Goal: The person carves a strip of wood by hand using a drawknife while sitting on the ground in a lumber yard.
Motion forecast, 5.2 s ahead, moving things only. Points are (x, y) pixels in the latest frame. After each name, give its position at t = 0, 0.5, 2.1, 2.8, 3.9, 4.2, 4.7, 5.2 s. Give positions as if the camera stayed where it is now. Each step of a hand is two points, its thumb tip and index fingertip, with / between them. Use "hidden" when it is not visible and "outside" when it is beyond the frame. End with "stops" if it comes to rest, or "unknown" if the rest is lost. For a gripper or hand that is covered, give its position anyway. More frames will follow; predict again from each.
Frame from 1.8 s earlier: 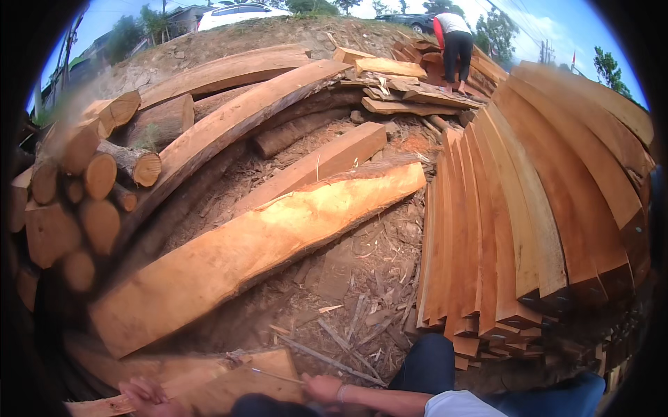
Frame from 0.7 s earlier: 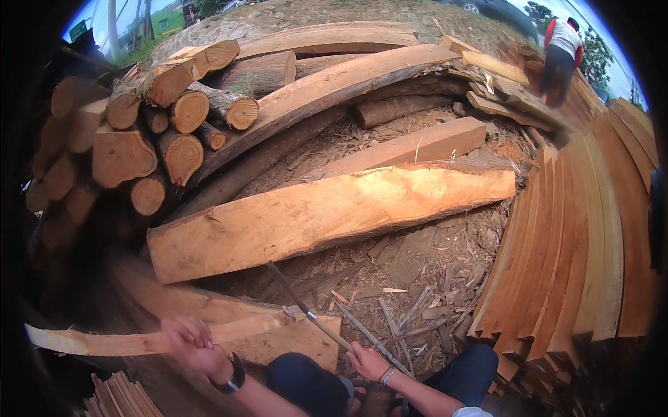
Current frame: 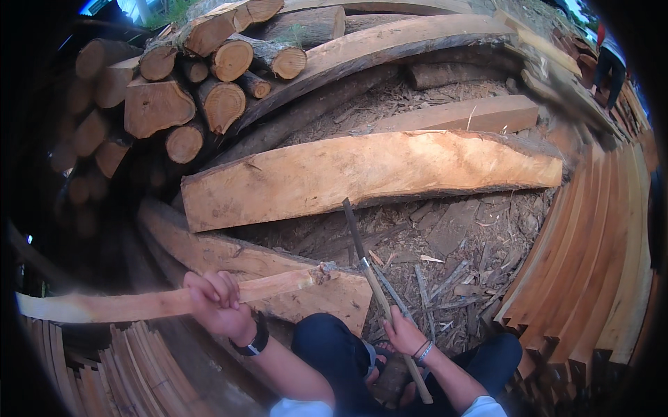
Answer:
wooden-handled hand saw: (380, 296) (360, 311) (350, 303) (352, 311) (357, 316) (369, 326) (355, 298) (357, 302)
right hand: (387, 324)/(393, 321) (380, 343)/(386, 335) (381, 343)/(386, 336) (383, 348)/(384, 341) (384, 352)/(385, 342) (377, 347)/(380, 340) (380, 335)/(385, 330) (379, 336)/(386, 333)

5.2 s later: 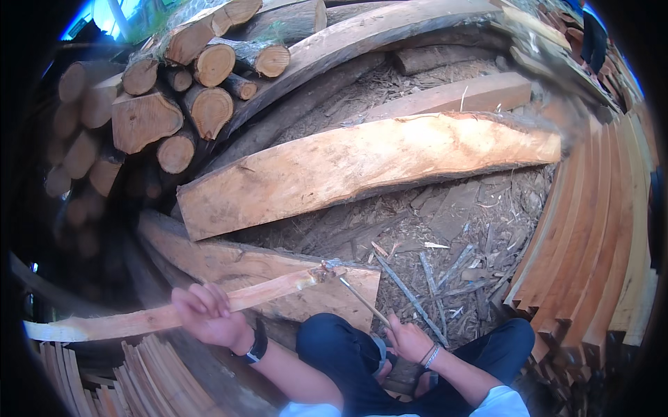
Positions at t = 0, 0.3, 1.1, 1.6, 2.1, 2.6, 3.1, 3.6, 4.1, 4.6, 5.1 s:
wooden-handled hand saw: (361, 298) (353, 306) (350, 304) (364, 312) (371, 305) (369, 310) (357, 308) (368, 315) (369, 309) (368, 307) (365, 298)
right hand: (386, 331)/(393, 326) (384, 336)/(391, 332) (383, 338)/(390, 334) (384, 334)/(388, 333) (388, 323)/(382, 335) (388, 333)/(393, 327) (383, 336)/(389, 331) (386, 335)/(387, 336) (385, 330)/(391, 326) stops

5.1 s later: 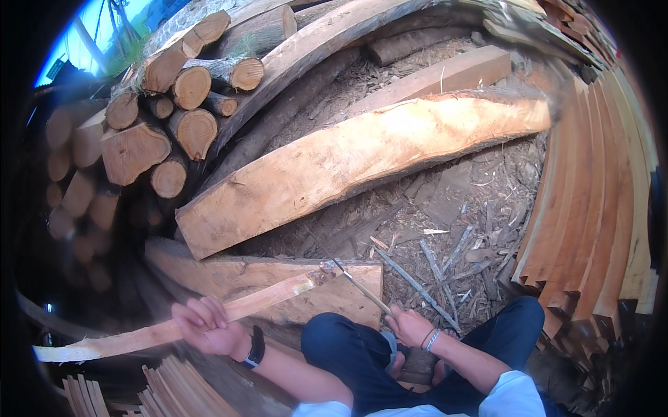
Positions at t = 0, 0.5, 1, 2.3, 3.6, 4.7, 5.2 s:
wooden-handled hand saw: (367, 293) (367, 295) (369, 295) (362, 296) (354, 299) (354, 300) (375, 313)
right hand: (391, 319)/(398, 315) (391, 322)/(398, 318) (391, 322)/(399, 318) (388, 324)/(397, 323) (387, 330)/(395, 328) (386, 328)/(396, 327) (382, 315)/(385, 329)

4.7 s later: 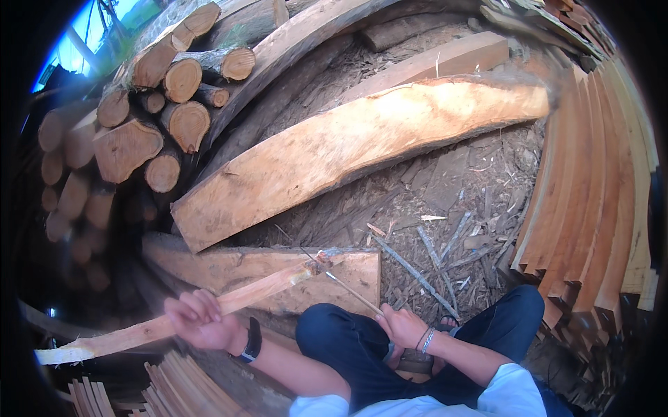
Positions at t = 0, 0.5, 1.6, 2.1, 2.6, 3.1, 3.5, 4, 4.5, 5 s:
wooden-handled hand saw: (350, 290) (371, 302) (376, 280) (376, 287) (355, 291) (366, 294) (374, 289) (360, 283) (367, 294) (358, 282)
right hand: (382, 318)/(393, 316) (378, 305)/(382, 319) (387, 294)/(393, 295) (390, 308)/(397, 304) (384, 316)/(391, 312) (383, 314)/(389, 311) (391, 312)/(396, 308) (385, 314)/(391, 309) (383, 316)/(391, 312) (385, 314)/(388, 307)

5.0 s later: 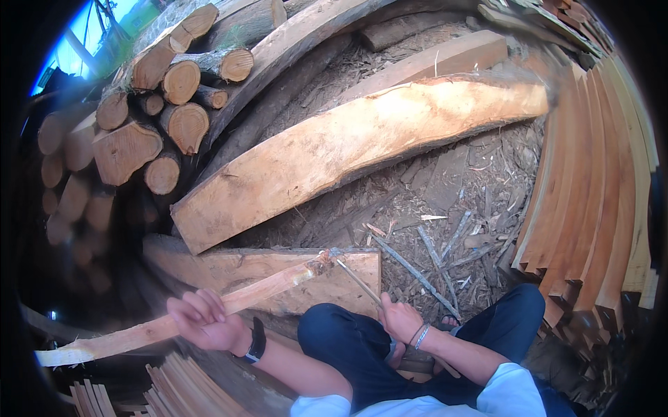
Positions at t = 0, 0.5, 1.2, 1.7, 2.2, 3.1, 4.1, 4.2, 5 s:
wooden-handled hand saw: (360, 281) (372, 294) (389, 293) (355, 290) (370, 294) (352, 291) (365, 293) (368, 292) (358, 287)

